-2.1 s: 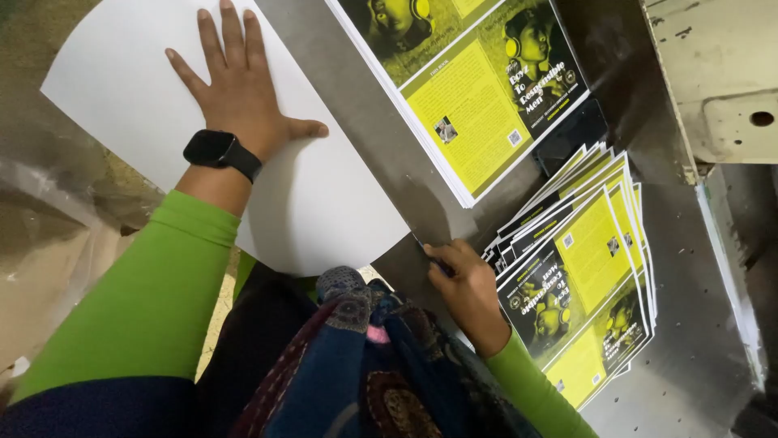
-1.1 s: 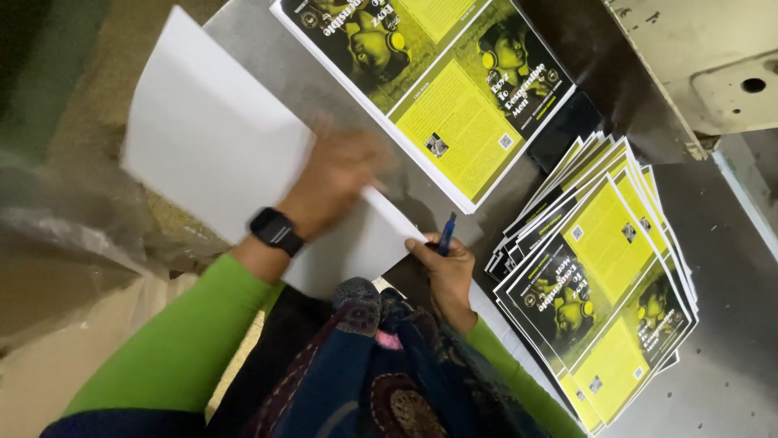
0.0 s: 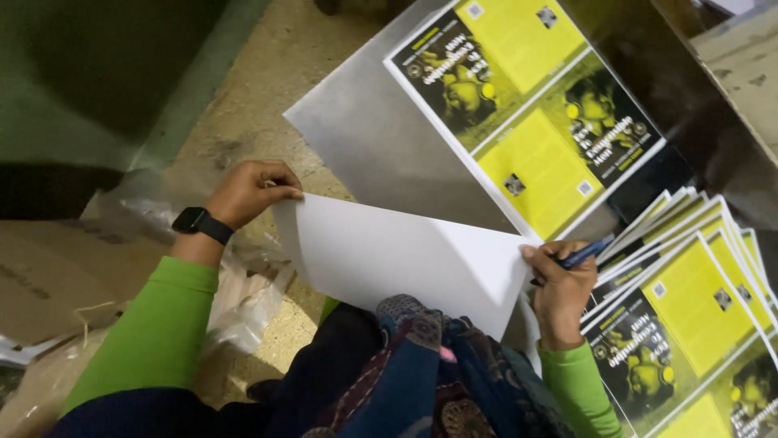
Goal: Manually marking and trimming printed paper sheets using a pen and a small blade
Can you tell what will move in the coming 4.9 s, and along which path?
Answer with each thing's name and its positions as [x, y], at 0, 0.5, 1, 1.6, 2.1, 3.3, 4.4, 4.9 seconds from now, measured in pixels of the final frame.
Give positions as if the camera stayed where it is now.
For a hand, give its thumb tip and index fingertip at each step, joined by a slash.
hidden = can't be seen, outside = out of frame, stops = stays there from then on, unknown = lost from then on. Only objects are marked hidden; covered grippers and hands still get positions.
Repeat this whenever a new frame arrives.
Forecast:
printed sheet with white back: [401, 262] [420, 248] [437, 267] [386, 238] [381, 235] [372, 227] [375, 231] [380, 231]
blue craft knife: [581, 255] [571, 246] [533, 238] [485, 250] [470, 208] [382, 162] [405, 186] [433, 213]
left hand: [299, 192]/[299, 190] [211, 194]/[158, 130] [451, 228]/[449, 216] [378, 197]/[379, 175] [389, 216]/[375, 173] stops
right hand: [522, 246]/[563, 256] [522, 243]/[543, 232] [479, 251]/[501, 229] [451, 264]/[465, 250] [467, 218]/[467, 192] [375, 166]/[371, 155] [403, 194]/[400, 183] [434, 221]/[428, 209]

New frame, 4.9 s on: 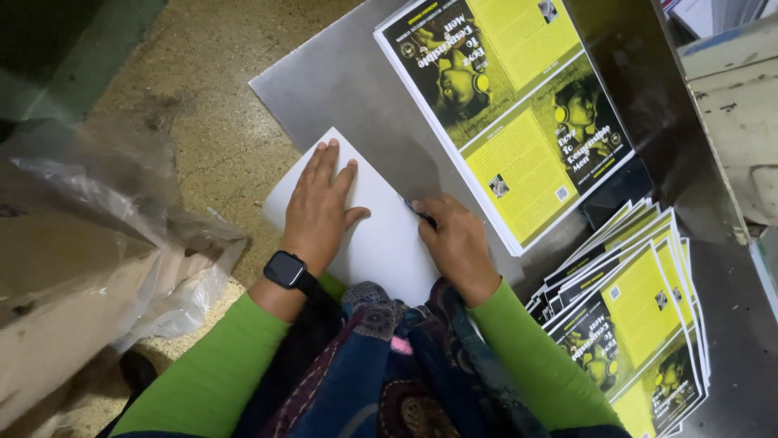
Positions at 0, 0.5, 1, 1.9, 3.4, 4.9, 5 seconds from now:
printed sheet with white back: [361, 229] [373, 229] [363, 251] [311, 222] [204, 191] [299, 161] [298, 160]
blue craft knife: [421, 213] [453, 237] [374, 150] [434, 221] [441, 225] [410, 196] [410, 195]
left hand: [366, 212]/[354, 165] [343, 182]/[325, 150] [324, 191]/[314, 179] [217, 155]/[206, 153] [37, 164]/[8, 160] [367, 233]/[392, 197] [367, 233]/[391, 197]
right hand: [421, 223]/[414, 208] [453, 246]/[449, 230] [344, 167]/[348, 159] [412, 240]/[415, 232] [392, 237]/[406, 198] [400, 197]/[401, 185] [401, 196]/[402, 185]

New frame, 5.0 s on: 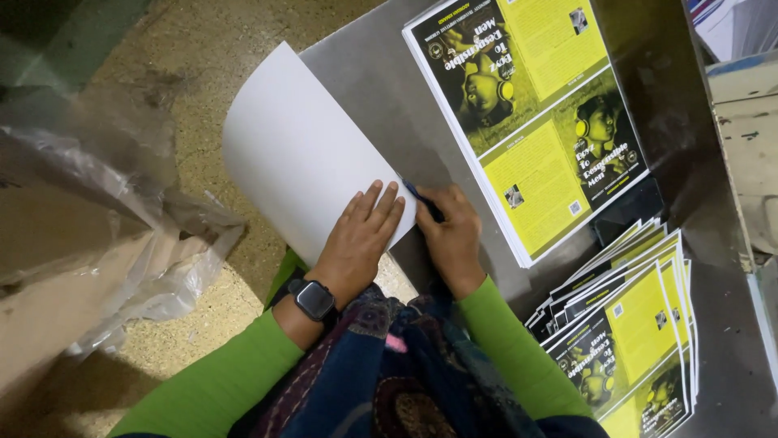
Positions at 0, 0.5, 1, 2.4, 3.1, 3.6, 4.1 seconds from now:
printed sheet with white back: [310, 156] [319, 155] [318, 152] [328, 178] [122, 247] [32, 247] [233, 231]
blue craft knife: [423, 201] [433, 213] [449, 237] [470, 207] [420, 227] [425, 200] [508, 218]
left hand: [375, 236]/[404, 201] [375, 236]/[404, 202] [374, 236]/[404, 203] [363, 184]/[351, 171] outside outside outside
right hand: [415, 202]/[416, 190] [427, 215]/[424, 205] [450, 244]/[446, 234] [446, 225]/[449, 217] [384, 258]/[412, 188] [387, 213]/[396, 176] [475, 212]/[487, 213]

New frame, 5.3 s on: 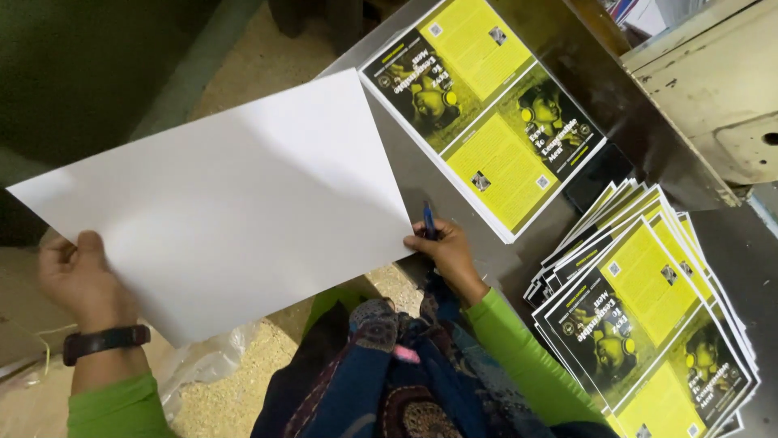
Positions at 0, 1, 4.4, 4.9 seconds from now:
printed sheet with white back: [231, 204] [249, 214] hidden hidden
blue craft knife: [429, 223] [484, 219] [309, 156] [354, 153]
left hand: [93, 235]/[75, 234] [122, 237]/[105, 238] unknown
right hand: [405, 241]/[413, 232] [455, 222]/[453, 215] [308, 157]/[305, 120] [341, 155]/[331, 139]

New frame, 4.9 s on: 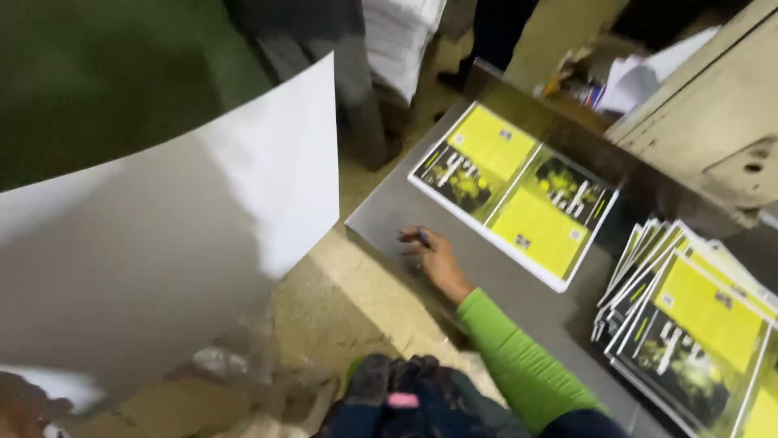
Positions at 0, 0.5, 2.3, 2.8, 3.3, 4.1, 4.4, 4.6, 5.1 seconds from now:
printed sheet with white back: hidden [217, 236] [472, 263] [435, 274] [451, 225] [494, 223] [500, 211] [497, 212] [486, 207]
blue craft knife: [422, 238] [436, 201] [697, 304] [657, 287] [690, 261] [491, 290] [481, 271] [467, 271] [431, 262]
right hand: [412, 242]/[403, 231] [405, 210]/[408, 206] [654, 294]/[652, 287] [609, 281]/[614, 274] [636, 250]/[643, 249] [474, 304]/[477, 288] [481, 278]/[475, 260] [469, 278]/[462, 262] [431, 264]/[426, 254]

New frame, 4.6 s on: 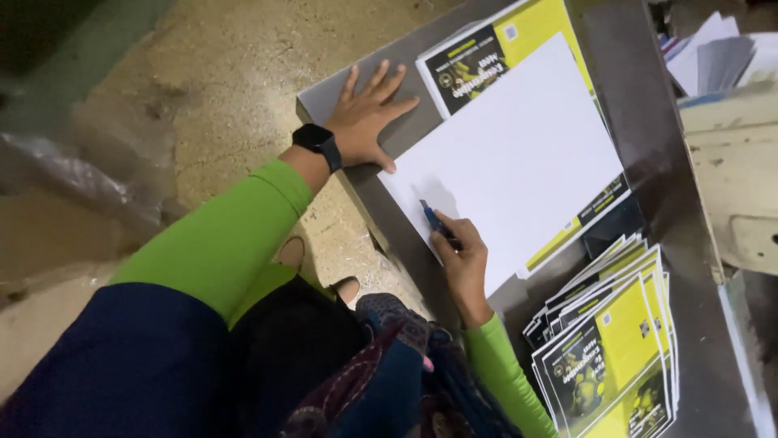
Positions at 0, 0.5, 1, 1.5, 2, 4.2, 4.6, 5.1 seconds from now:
printed sheet with white back: [508, 164] [501, 154] [497, 153] [497, 153] [497, 155] [482, 166] [506, 155] [461, 169]
blue craft knife: [436, 223] [398, 197] [396, 196] [405, 208] [421, 234] [496, 336] [464, 224] [411, 229]
left hand: [395, 173]/[417, 96] [394, 174]/[419, 88] [394, 174]/[418, 89] [393, 175]/[418, 92] [392, 172]/[418, 90] [372, 157]/[376, 109] [393, 161]/[403, 109] [319, 161]/[315, 158]
right hand: [435, 233]/[436, 210] [398, 199]/[396, 183] [399, 200]/[397, 185] [405, 214]/[405, 202] [421, 238]/[422, 228] [493, 339]/[494, 331] [465, 236]/[467, 213] [418, 247]/[412, 225]

